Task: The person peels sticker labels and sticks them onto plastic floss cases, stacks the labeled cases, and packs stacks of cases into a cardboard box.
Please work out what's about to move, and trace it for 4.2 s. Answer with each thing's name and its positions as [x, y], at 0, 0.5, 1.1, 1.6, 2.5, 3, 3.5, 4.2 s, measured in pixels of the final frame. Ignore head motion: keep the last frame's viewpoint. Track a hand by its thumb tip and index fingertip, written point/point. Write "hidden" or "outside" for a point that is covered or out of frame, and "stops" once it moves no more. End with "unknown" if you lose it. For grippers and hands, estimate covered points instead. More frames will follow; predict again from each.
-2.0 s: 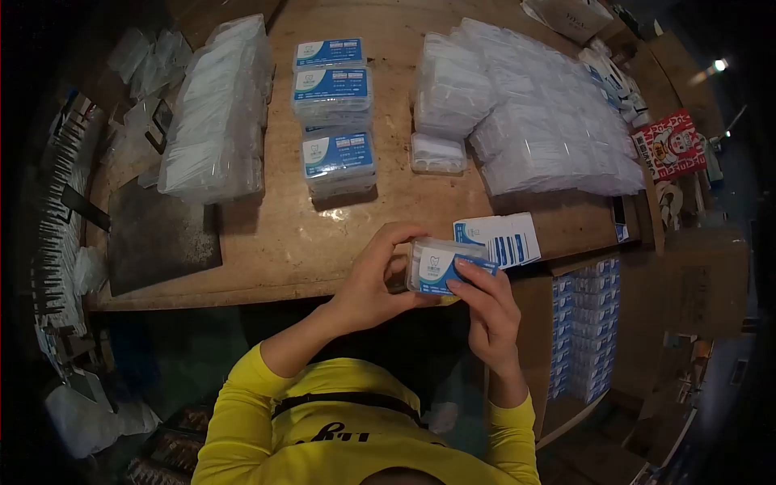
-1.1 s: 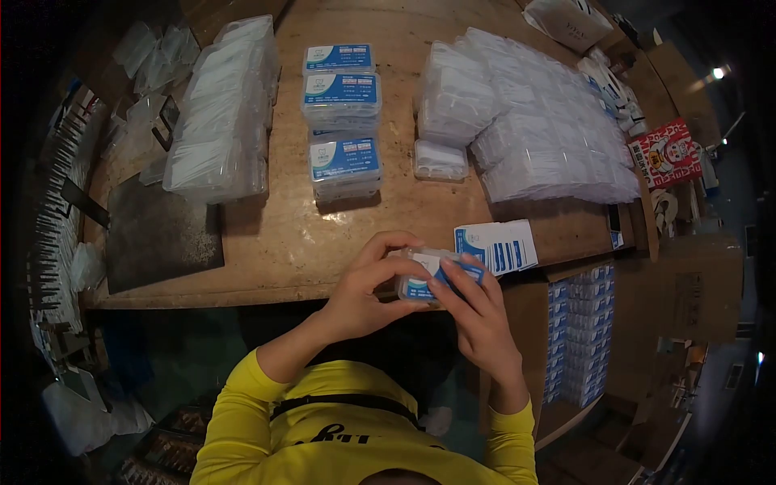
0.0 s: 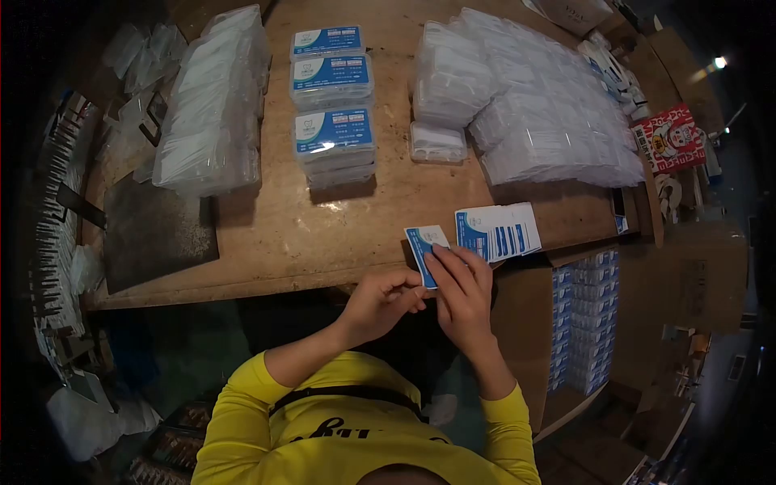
clear plastic floss case: [333, 135] [333, 135] [333, 135] [333, 135] [452, 264] [400, 212] hidden hidden
clear plastic floss case: [438, 143] [438, 143] [438, 143] [442, 162] [451, 264] hidden hidden hidden
clear plastic floss case: hidden hidden hidden hidden hidden [400, 211] [333, 119] [333, 119]
blue and white sticker label: [429, 255] [422, 268] [487, 270] [509, 252] [459, 268] [401, 211] [333, 115] [333, 115]
blue and white sticker label: hidden hidden hidden hidden hidden [473, 234] [459, 249] [426, 264]
left hand: [419, 293]/[428, 290] [415, 306]/[427, 298] [432, 270]/[437, 244] [441, 180]/[434, 142] [434, 303]/[427, 226] [383, 248]/[374, 216] [381, 239]/[383, 214] [426, 290]/[434, 281]
right hand: [437, 282]/[432, 259] [444, 299]/[444, 289] [505, 287]/[507, 271] [528, 276]/[519, 257] [467, 295]/[449, 277] [448, 280]/[464, 237] [472, 276]/[462, 253] [440, 288]/[443, 273]

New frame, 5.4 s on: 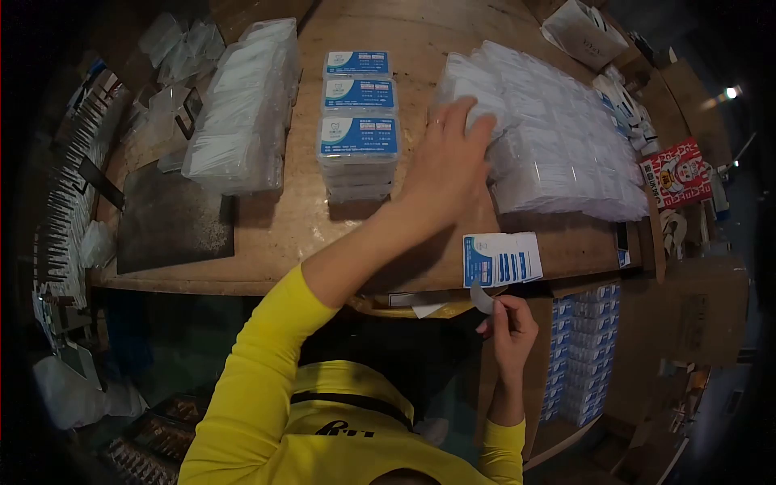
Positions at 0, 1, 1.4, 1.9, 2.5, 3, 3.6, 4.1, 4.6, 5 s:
clear plastic floss case: [470, 109] [460, 280] [458, 288] [447, 283] [362, 214] stops
clear plastic floss case: hidden [467, 122] [467, 122] [467, 122] [467, 122] [467, 122] [467, 122] [467, 122] [474, 119] [491, 201]
blue and white sticker label: [483, 301] [478, 287] [466, 291] [451, 283] [365, 213] stops
blue and white sticker label: hidden hidden hidden [477, 251] [474, 265] [463, 278] [430, 281] [497, 290] [502, 289] [510, 263]
left hand: [485, 161]/[492, 119] [448, 317]/[460, 266] [443, 325]/[448, 249] [431, 317]/[439, 280] [352, 238]/[351, 218] [446, 318]/[448, 315] [432, 310]/[440, 303] [392, 325]/[394, 318] [470, 140]/[465, 105] [480, 231]/[478, 195]
right hand: [493, 308]/[490, 301] [482, 317]/[468, 296] [470, 320]/[456, 302] [448, 323]/[444, 289] [475, 295]/[470, 273] [473, 300]/[462, 280] [448, 310]/[451, 297] [510, 312]/[512, 299] [518, 307]/[511, 296] [527, 302]/[519, 284]

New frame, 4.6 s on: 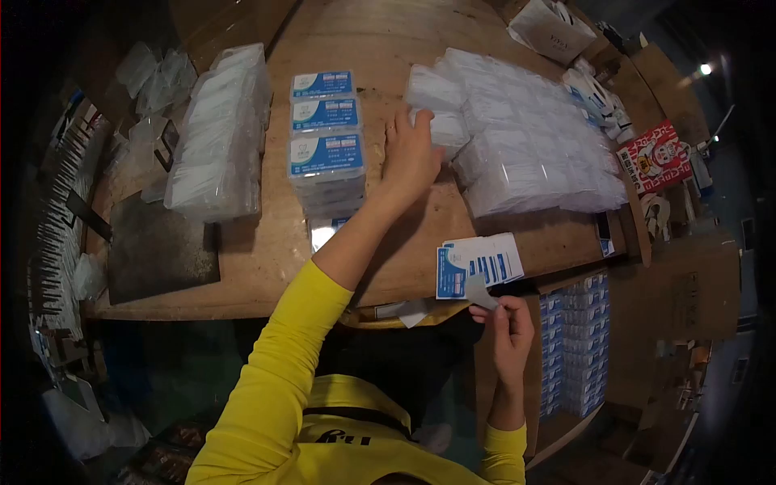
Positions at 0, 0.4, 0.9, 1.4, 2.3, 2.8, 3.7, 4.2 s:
clear plastic floss case: [439, 129] [459, 208] [450, 293] [449, 295] [342, 232] stops
blue and white sticker label: [480, 292] [482, 266] [456, 296] [454, 297] [343, 230] stops
blue and white sticker label: hidden hidden hidden [453, 257] [452, 271] [431, 283] [414, 268] [406, 291]
left hand: [438, 150]/[430, 116] [451, 238]/[446, 204] [431, 324]/[435, 255] [429, 325]/[431, 259] [342, 259]/[368, 229] [427, 319]/[435, 314] [398, 301]/[404, 301] [412, 316]/[418, 309]
right hand: [498, 308]/[491, 298] [504, 302]/[494, 285] [469, 322]/[451, 304] [467, 322]/[449, 303] [456, 300]/[452, 275] [447, 302]/[440, 287] [458, 297]/[453, 277] [427, 313]/[428, 301]

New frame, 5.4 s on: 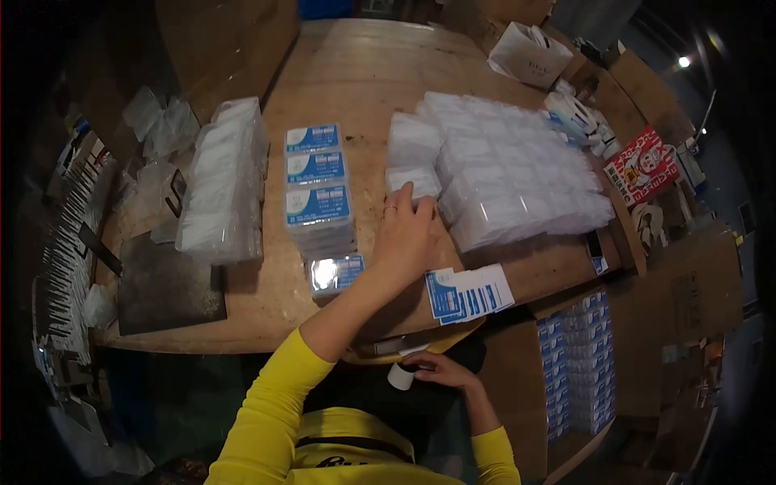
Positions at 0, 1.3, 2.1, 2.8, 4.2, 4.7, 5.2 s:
clear plastic floss case: [413, 183] [420, 333] [414, 334] [413, 333] [328, 260] stops
blue and white sticker label: [401, 376] [424, 338] [417, 336] [417, 335] [328, 257] stops
blue and white sticker label: [443, 292] [443, 292] [443, 292] [443, 292] [439, 291] [435, 305] [434, 312]
left hand: [431, 235]/[429, 197] [408, 363]/[401, 304] [404, 362]/[395, 324] [404, 363]/[395, 327] [315, 281]/[305, 257] [343, 290]/[337, 272] [385, 321]/[389, 315]
right hand: [414, 377]/[405, 361] [439, 360]/[422, 343] [434, 359]/[417, 340] [433, 357]/[418, 339] [434, 332]/[444, 299] [434, 331]/[434, 317] [433, 332]/[432, 323]

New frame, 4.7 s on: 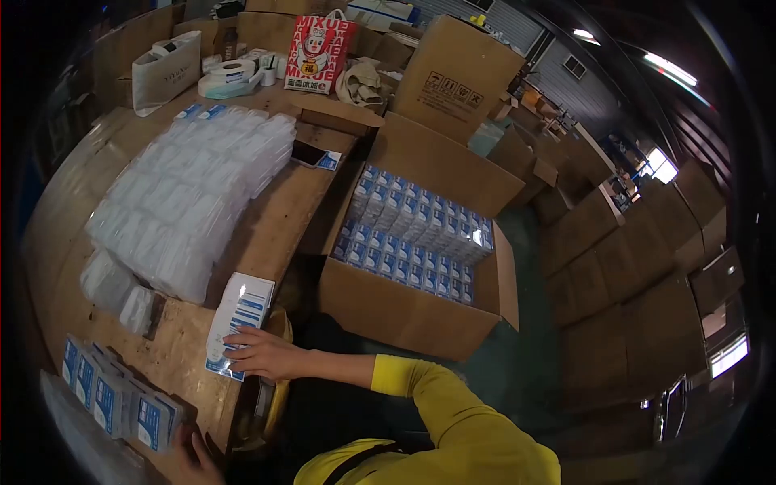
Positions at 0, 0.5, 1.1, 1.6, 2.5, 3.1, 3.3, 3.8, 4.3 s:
clear plastic floss case: [137, 309] [137, 309] [137, 309] [137, 309] [137, 309] [164, 337] [206, 378] [208, 406] [204, 412]
blue and white sticker label: [226, 361] [223, 373] [204, 409] [197, 428] [233, 378] [213, 353] [199, 391] [195, 417] [193, 420]
left hand: [172, 430]/[159, 424] [201, 422]/[202, 413] [217, 426]/[220, 422] [235, 436]/[227, 427] [169, 344]/[143, 332] [180, 350]/[156, 340] [229, 396]/[196, 382] [243, 428]/[177, 396] [238, 429]/[185, 406]
right hand: [249, 375]/[234, 369] [240, 383]/[229, 381] [230, 421]/[212, 411] [237, 424]/[226, 420] [266, 357]/[258, 351] [258, 347]/[237, 344] [243, 381]/[220, 386] [239, 402]/[216, 411] [240, 405]/[213, 413]

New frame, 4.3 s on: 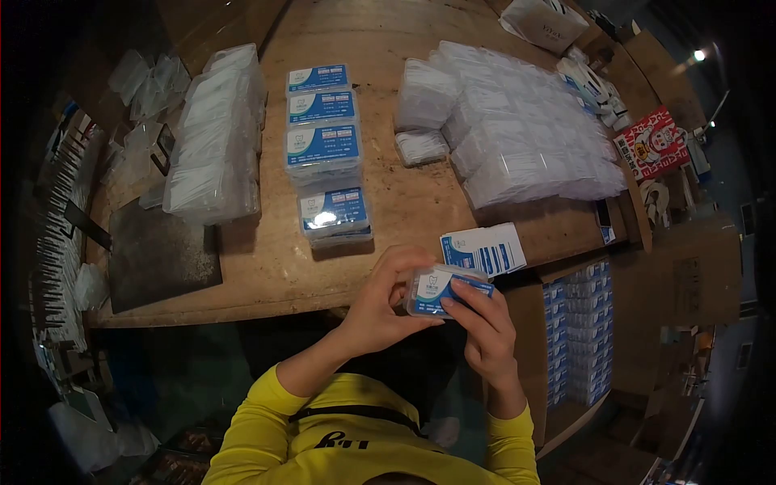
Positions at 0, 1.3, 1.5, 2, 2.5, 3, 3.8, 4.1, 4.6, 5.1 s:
clear plastic floss case: [447, 292] [329, 208] stops
clear plastic floss case: [422, 147] [422, 147] [422, 147] [422, 147] [422, 147] [422, 147] [440, 181] [461, 283] [450, 298] [416, 286]
blue and white sticker label: [452, 293] [328, 206] stops
blue and white sticker label: [460, 251] [443, 275] [435, 278] [422, 285] [453, 320] [490, 305] [503, 284] [475, 293] [456, 301] [418, 286]
left hand: [440, 331]/[431, 265] [431, 312]/[437, 307] [426, 310]/[432, 306] [429, 323]/[434, 315] [408, 339]/[416, 332] [421, 331]/[417, 319] [436, 202]/[438, 172] [441, 314]/[444, 256] [431, 329]/[428, 262] [403, 319]/[403, 296]
right hand: [463, 319]/[447, 299] [460, 297]/[449, 277] [450, 303]/[442, 282] [443, 321]/[446, 311] [469, 329]/[468, 321] [501, 312]/[503, 297] [513, 302]/[503, 286] [484, 316]/[471, 301] [469, 323]/[452, 307] [438, 325]/[443, 276]

